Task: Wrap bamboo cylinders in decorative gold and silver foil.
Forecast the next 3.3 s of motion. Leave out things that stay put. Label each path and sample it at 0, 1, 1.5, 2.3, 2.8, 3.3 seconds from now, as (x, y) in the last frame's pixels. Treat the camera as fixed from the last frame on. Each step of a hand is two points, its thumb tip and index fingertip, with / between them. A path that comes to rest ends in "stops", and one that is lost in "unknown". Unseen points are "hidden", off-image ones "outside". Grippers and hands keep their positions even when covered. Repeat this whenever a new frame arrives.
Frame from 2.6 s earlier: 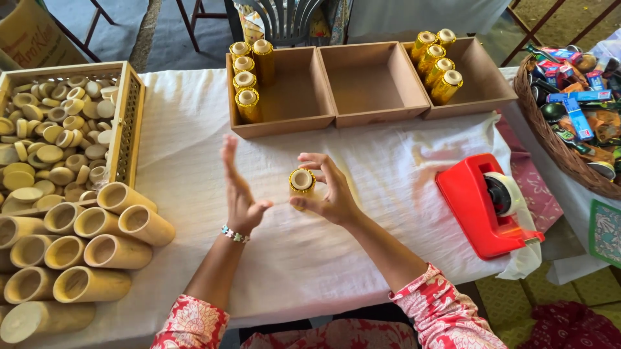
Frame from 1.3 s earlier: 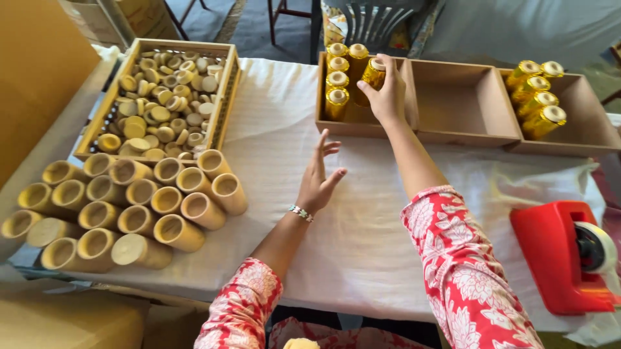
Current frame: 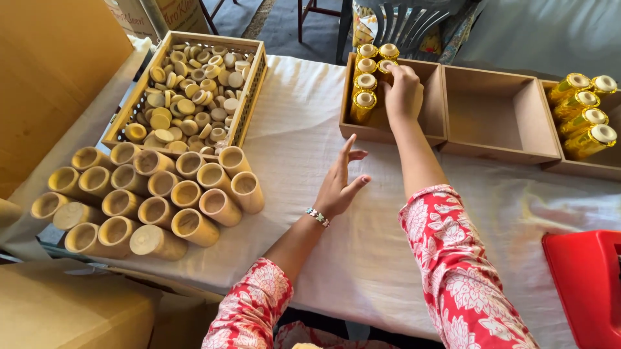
left hand: (372, 177)/(352, 134) (363, 168)/(366, 148) (361, 168)/(371, 162) (371, 189)/(388, 186) (351, 163)/(394, 182) (351, 160)/(377, 166)
right hand: (384, 83)/(388, 63) (384, 86)/(390, 61) (428, 128)/(427, 128) (392, 191)/(392, 184) (398, 185)/(399, 183) (464, 211)/(468, 215)

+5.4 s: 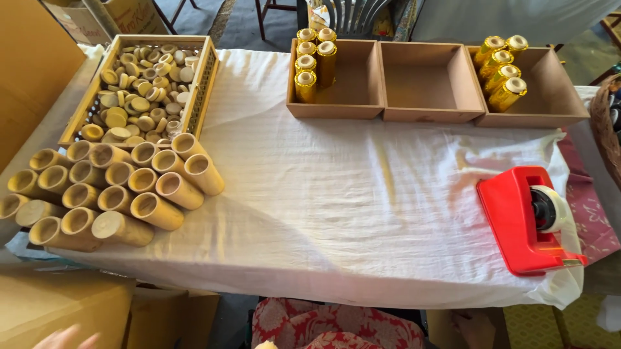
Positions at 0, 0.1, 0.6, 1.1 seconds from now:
bare bamboo cylinder: (204, 174) (204, 174) (206, 174) (265, 184)
left hand: (98, 330)/(87, 319) (152, 291)/(139, 276) (213, 187)/(209, 186) (262, 199)/(264, 191)

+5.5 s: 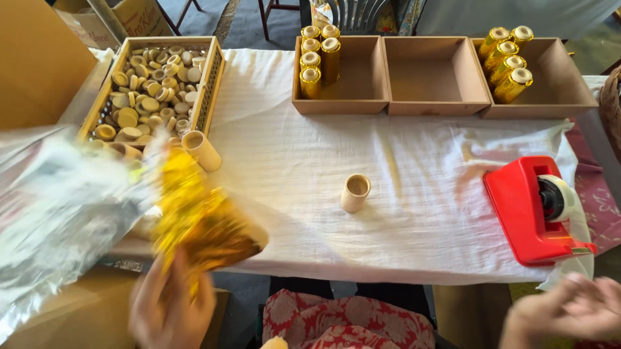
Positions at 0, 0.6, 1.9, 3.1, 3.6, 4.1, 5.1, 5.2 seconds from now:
bare bamboo cylinder: (355, 193) (355, 193) (355, 193) (355, 193) (355, 193) (355, 193) (428, 134) (436, 127)
gold and silver foil sheet: (199, 221) (301, 226) (298, 230) (331, 284) (318, 288) (305, 280) (321, 240) (328, 244)
gold and silver foil sheet: (63, 213) (433, 159) hidden hidden hidden hidden hidden hidden
left hand: (210, 258)/(190, 238) (270, 258)/(266, 213) (318, 269)/(333, 242) unknown
right hand: (578, 278)/(585, 281) (319, 277)/(336, 222) (333, 263)/(327, 251) (363, 234)/(365, 233) (363, 235)/(363, 233) (370, 227)/(369, 225) (384, 194)/(381, 182) (389, 192)/(376, 186)

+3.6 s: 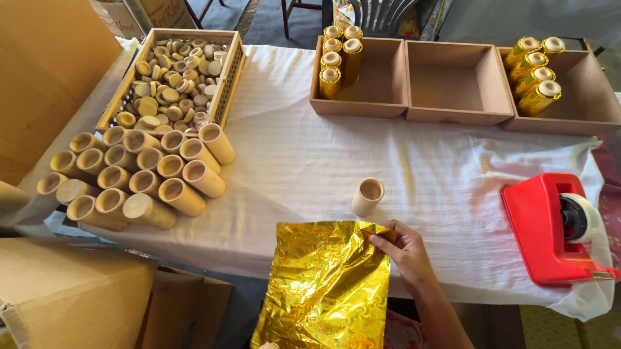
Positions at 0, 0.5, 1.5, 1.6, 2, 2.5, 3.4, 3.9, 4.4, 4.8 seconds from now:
bare bamboo cylinder: (367, 197) (367, 197) (449, 140) (458, 134) (494, 109) (400, 137) (398, 142) (404, 138) (399, 141) (369, 162)
gold and silver foil sheet: (325, 286) (313, 277) (331, 238) (338, 243) (376, 191) (381, 194) (375, 185) (379, 181) (383, 175) (382, 158)
right hand: (373, 236)/(374, 235) (381, 230)/(381, 227) (398, 198)/(395, 185) (403, 196)/(390, 188) (481, 116)/(505, 101) (396, 146)/(395, 131) (388, 150)/(397, 133) (397, 142)/(402, 134) (395, 161)/(396, 137) (375, 178)/(375, 146)

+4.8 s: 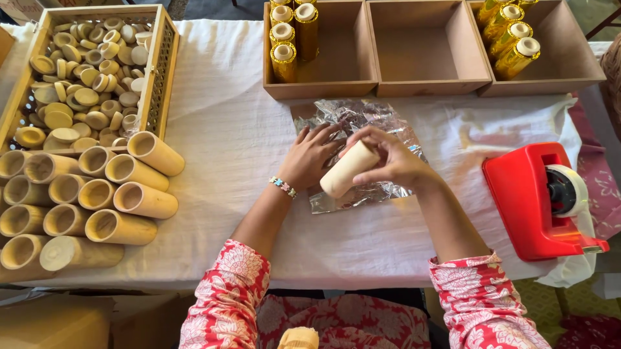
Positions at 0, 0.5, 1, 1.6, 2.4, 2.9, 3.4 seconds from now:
bare bamboo cylinder: (349, 169) (341, 183) (334, 190) (334, 190) (335, 185) stops
gold and silver foil sheet: (359, 150) (355, 142) (358, 139) (358, 144) (346, 135) (350, 136) (350, 141)
left hand: (339, 168)/(345, 141) (334, 160)/(337, 136) (335, 159)/(336, 138) (334, 158)/(332, 140) (332, 185)/(331, 161) (331, 185)/(330, 161) (331, 177)/(332, 155)
right hand: (356, 181)/(352, 143) (350, 200)/(342, 170) (345, 204)/(334, 176) (346, 204)/(333, 176) (352, 207)/(337, 168) (356, 206)/(340, 163) (351, 204)/(337, 167)

